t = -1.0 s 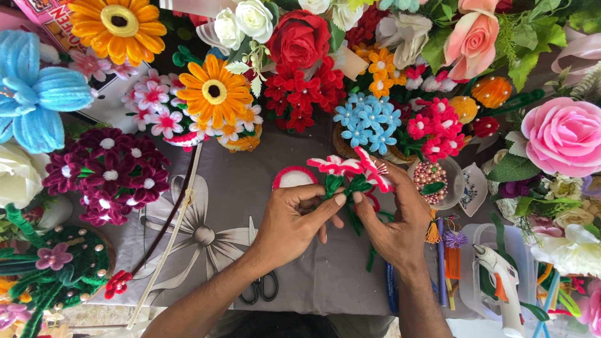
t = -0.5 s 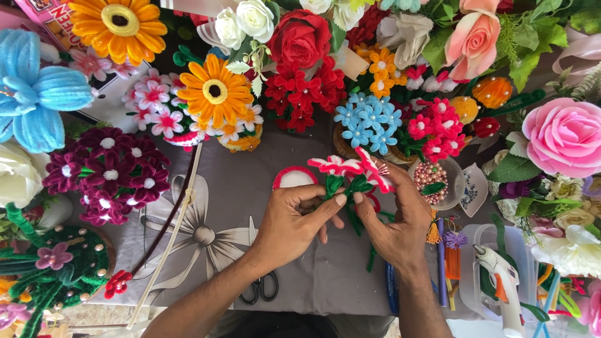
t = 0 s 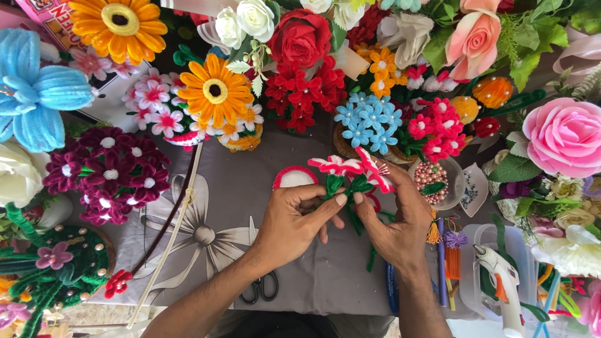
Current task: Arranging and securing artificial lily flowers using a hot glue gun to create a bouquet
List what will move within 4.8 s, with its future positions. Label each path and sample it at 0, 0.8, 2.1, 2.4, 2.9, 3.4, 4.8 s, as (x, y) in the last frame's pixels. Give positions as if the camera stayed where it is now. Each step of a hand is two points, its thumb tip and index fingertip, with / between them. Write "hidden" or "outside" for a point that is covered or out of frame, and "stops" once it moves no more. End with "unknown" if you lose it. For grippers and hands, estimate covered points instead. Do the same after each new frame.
left hand: (344, 198)/(348, 200) (343, 200)/(348, 200) (344, 200)/(348, 201) (344, 200)/(348, 203) (344, 200)/(348, 204) (343, 200)/(347, 203) (342, 206)/(343, 222)
right hand: (362, 196)/(379, 167) (358, 197)/(378, 166) (359, 196)/(378, 166) (356, 193)/(375, 164) (358, 194)/(375, 166) (357, 195)/(374, 165) (449, 207)/(430, 209)

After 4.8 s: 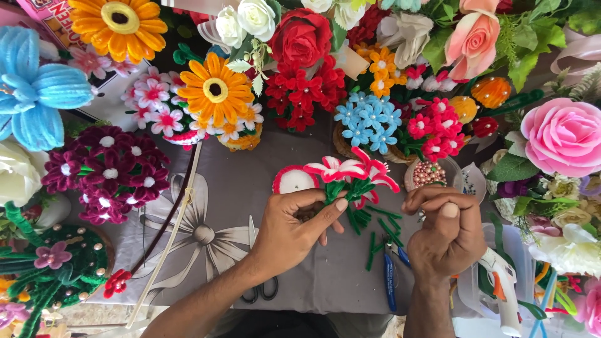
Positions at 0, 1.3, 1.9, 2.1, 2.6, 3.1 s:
left hand: (343, 205)/(343, 220) (342, 204)/(337, 223) (341, 203)/(340, 220) (341, 204)/(338, 222) (342, 206)/(340, 220) (324, 204)/(343, 236)
right hand: (448, 206)/(429, 208) (353, 200)/(350, 202) (363, 198)/(353, 201) (374, 202)/(356, 211) (372, 210)/(357, 210) (350, 225)/(349, 221)

